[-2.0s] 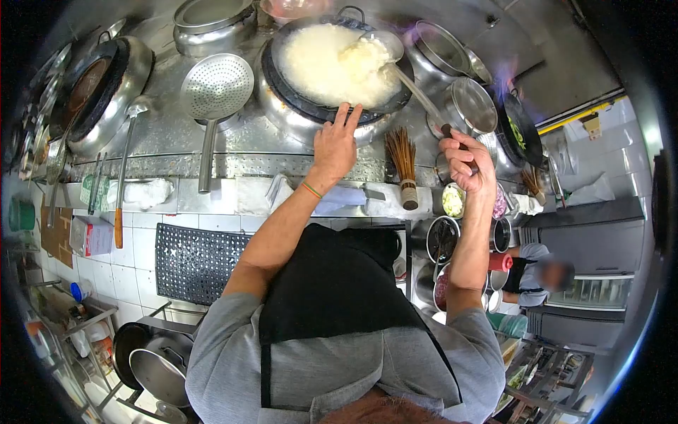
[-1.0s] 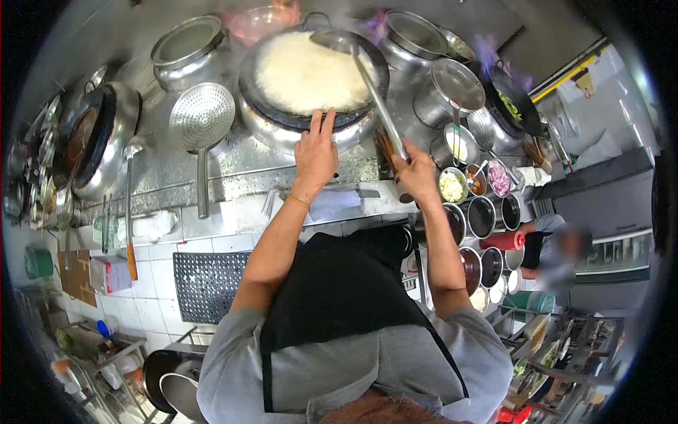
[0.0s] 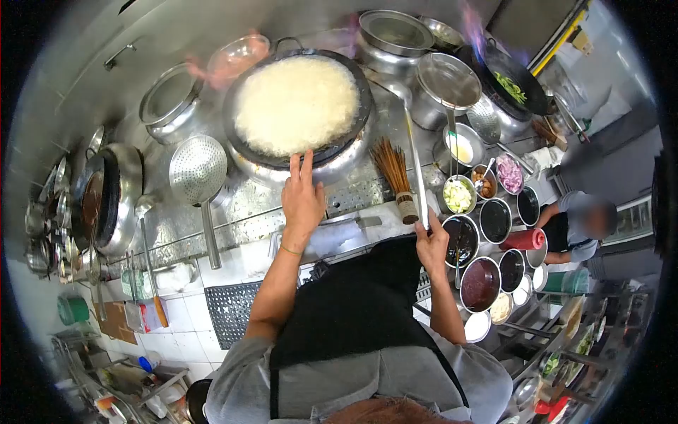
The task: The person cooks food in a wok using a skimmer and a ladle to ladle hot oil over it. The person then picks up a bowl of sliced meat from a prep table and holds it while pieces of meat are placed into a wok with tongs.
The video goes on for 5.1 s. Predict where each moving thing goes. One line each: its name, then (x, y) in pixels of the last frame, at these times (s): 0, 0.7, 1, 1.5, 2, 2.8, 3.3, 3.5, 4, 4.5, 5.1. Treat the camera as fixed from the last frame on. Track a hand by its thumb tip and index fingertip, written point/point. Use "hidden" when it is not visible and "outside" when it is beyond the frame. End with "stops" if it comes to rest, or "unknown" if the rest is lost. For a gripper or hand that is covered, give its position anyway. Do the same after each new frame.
long steel ladle with dark wooden handle: (412, 146) (412, 171) (413, 177) (413, 173) (420, 174) (396, 121) (346, 116) (334, 126) (386, 99) (490, 98) (482, 79)
mesh skimmer with green band on handle: (449, 95) (449, 95) (438, 49) (306, 68) (286, 111) (283, 118) (283, 117) (280, 119) (292, 118) stops
left hand: (317, 185)/(308, 153) (459, 151)/(461, 154) (433, 120)/(437, 116) (269, 153)/(281, 158) (247, 179)/(256, 175) (245, 184)/(252, 175) (248, 187)/(254, 175) (247, 188)/(254, 175) (247, 190)/(253, 178) stops
right hand: (418, 223)/(426, 204) (412, 234)/(424, 216) (412, 235)/(424, 217) (413, 232)/(424, 216) (416, 230)/(424, 217) (406, 190)/(403, 180) (363, 154)/(363, 145) (357, 159)/(355, 166) (433, 100)/(397, 109) (500, 110)/(501, 113) (489, 136)/(490, 121)

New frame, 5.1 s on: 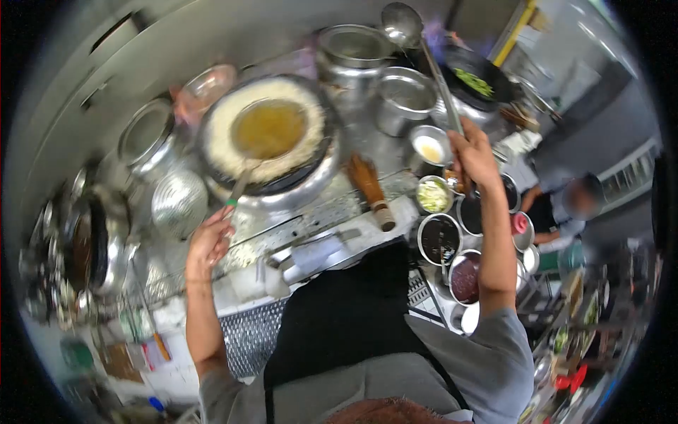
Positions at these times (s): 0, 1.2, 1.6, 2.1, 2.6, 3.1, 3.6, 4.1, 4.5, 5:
long steel ladle with dark wooden handle: (436, 79) (350, 127) (436, 97) (464, 76) (356, 110) (318, 128) (337, 115) (340, 119) (338, 126) (339, 116)
mesh skimmer with green band on handle: (261, 146) (261, 149) (265, 143) (267, 142) (261, 147) (256, 152) (229, 134) (210, 132) (233, 155) (189, 112)
left hand: (226, 223)/(229, 207) (226, 224)/(229, 209) (221, 224)/(226, 211) (220, 224)/(226, 212) (226, 223)/(230, 212) (228, 222)/(234, 209) (208, 228)/(208, 206) (197, 225)/(196, 203) (203, 218)/(209, 206) (167, 214)/(166, 190)
right hand: (450, 133)/(450, 119) (391, 127)/(364, 137) (462, 119)/(455, 123) (464, 135)/(475, 119) (394, 157)/(386, 145) (342, 171)/(338, 158) (363, 171)/(365, 147) (365, 180)/(365, 156) (362, 185)/(363, 160) (367, 190)/(369, 161)

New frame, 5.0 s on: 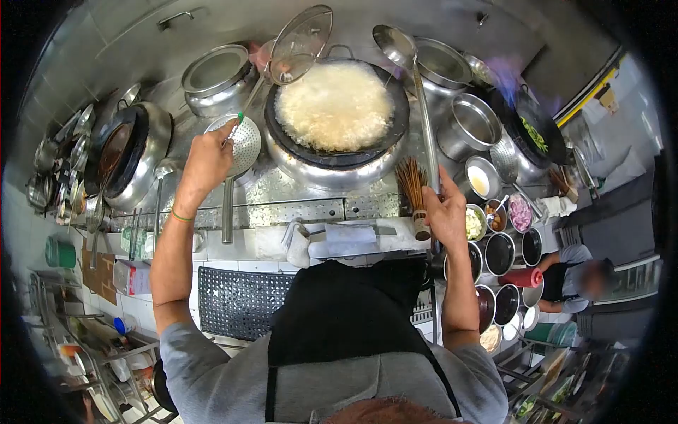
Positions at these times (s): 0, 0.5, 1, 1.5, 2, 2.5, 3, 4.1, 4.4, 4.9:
long steel ladle with dark wooden handle: (424, 117) (425, 119) (421, 120) (425, 124) (421, 138) (402, 156) (391, 148) (402, 133) (474, 117) (518, 121)
mesh skimmer with green band on handle: (288, 58) (278, 81) (276, 76) (267, 71) (332, 107) (332, 118) (330, 118) (334, 120) stops
left hand: (229, 143)/(236, 121) (221, 168)/(228, 147) (218, 180)/(222, 156) (222, 178)/(225, 158) (290, 170)/(295, 159) (295, 173)/(300, 162) (294, 174)/(300, 162) (287, 168)/(292, 168) (273, 168)/(287, 179) (266, 187)/(278, 194)
right hand: (427, 191)/(436, 166) (428, 198)/(436, 175) (425, 198)/(433, 176) (425, 199)/(433, 176) (426, 189)/(427, 173) (404, 173)/(401, 168) (392, 166)/(390, 162) (415, 149)/(404, 154) (477, 154)/(465, 150) (512, 158)/(512, 165)

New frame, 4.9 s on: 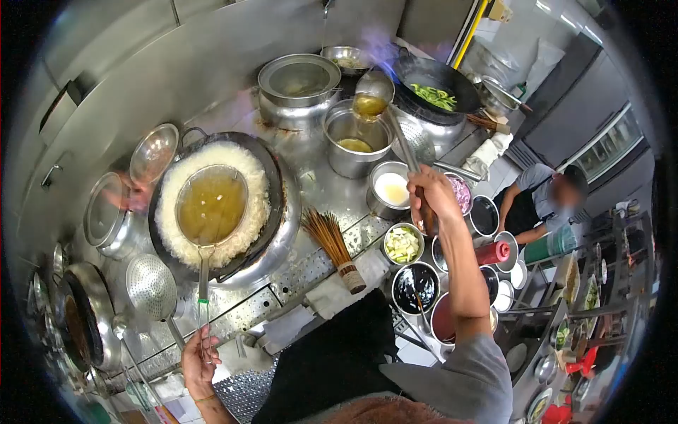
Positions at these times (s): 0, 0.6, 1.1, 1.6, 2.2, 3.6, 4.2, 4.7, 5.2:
long steel ladle with dark wooden handle: (396, 136) (378, 221) (340, 272) (323, 316) (292, 391) stops
mesh skimmer with green band on handle: (210, 223) (203, 240) (183, 257) (189, 206) (231, 183) (183, 193) (164, 184) (207, 202) (231, 186)
left hand: (193, 331)/(206, 329) (207, 335)/(217, 331) (216, 345)/(224, 339) (274, 339)/(284, 339) (280, 370)/(285, 367) (285, 383)/(288, 384) (294, 391)/(298, 391) (278, 387)/(281, 386) (258, 381)/(259, 378)
right hand: (412, 173)/(415, 182) (393, 284)/(401, 261) (369, 294)/(370, 285) (261, 285)/(253, 271) (289, 242)/(284, 232) (278, 227)/(268, 211) (266, 239)/(280, 199) (315, 279)/(304, 262) (297, 249)/(291, 234)

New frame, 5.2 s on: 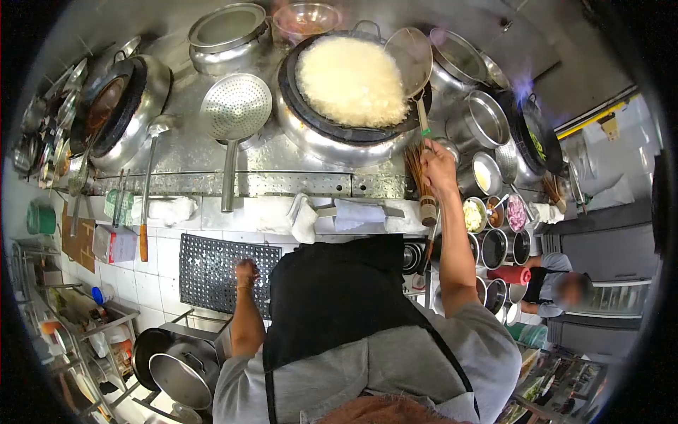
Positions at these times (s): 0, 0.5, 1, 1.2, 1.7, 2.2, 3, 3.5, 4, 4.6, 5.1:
mesh skimmer with green band on handle: (412, 77) (372, 69) (428, 55) (414, 58) (400, 71) (422, 108) (417, 70) (396, 69) (390, 58) (393, 63) (377, 89)
left hand: (250, 262)/(253, 261) (313, 196)/(309, 201) (391, 133)/(377, 132) stops
right hand: (426, 154)/(424, 142) (442, 130)/(434, 114) (447, 161)/(448, 151) (415, 160)/(413, 154) (407, 165)/(404, 161) (422, 158)/(423, 152) (424, 150)/(423, 147) (414, 143)/(410, 138) (415, 141)/(418, 130) (427, 147)/(431, 133) (399, 149)/(405, 135)

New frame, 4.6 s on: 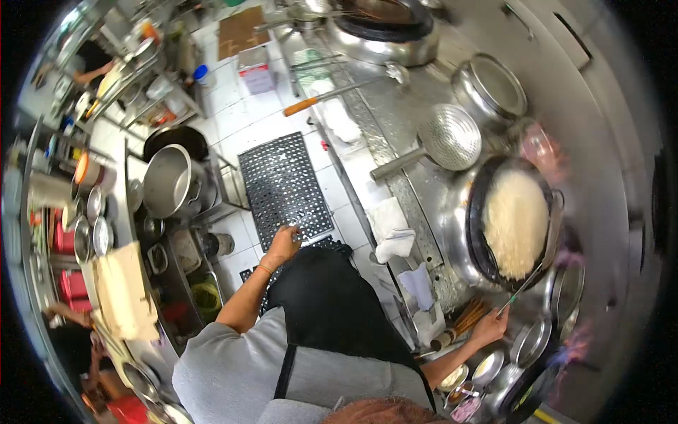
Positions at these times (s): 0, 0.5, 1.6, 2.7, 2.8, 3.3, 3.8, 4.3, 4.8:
mesh skimmer with green band on handle: (547, 246) (523, 246) hidden (530, 231) (529, 235) (531, 233) (531, 232) (563, 232) (553, 233)
brownish mesh skimmer with wire handle: hidden hidden hidden outside outside (393, 31) (399, 82) stops
left hand: (298, 242)/(299, 233) (308, 239)/(307, 229) (281, 26)/(281, 29) (344, 14)/(340, 16) (343, 11)/(339, 13) (310, 62)/(326, 52) (316, 103)/(326, 89) (275, 111)/(274, 111) (265, 203)/(264, 200)
right hand: (499, 309)/(510, 306) (487, 290)/(498, 287) (500, 254)/(509, 253) (491, 299)/(499, 298) (490, 302)/(499, 299) (486, 303)/(499, 296) (486, 298)/(498, 294) (504, 301)/(516, 297) (516, 292)/(522, 286)

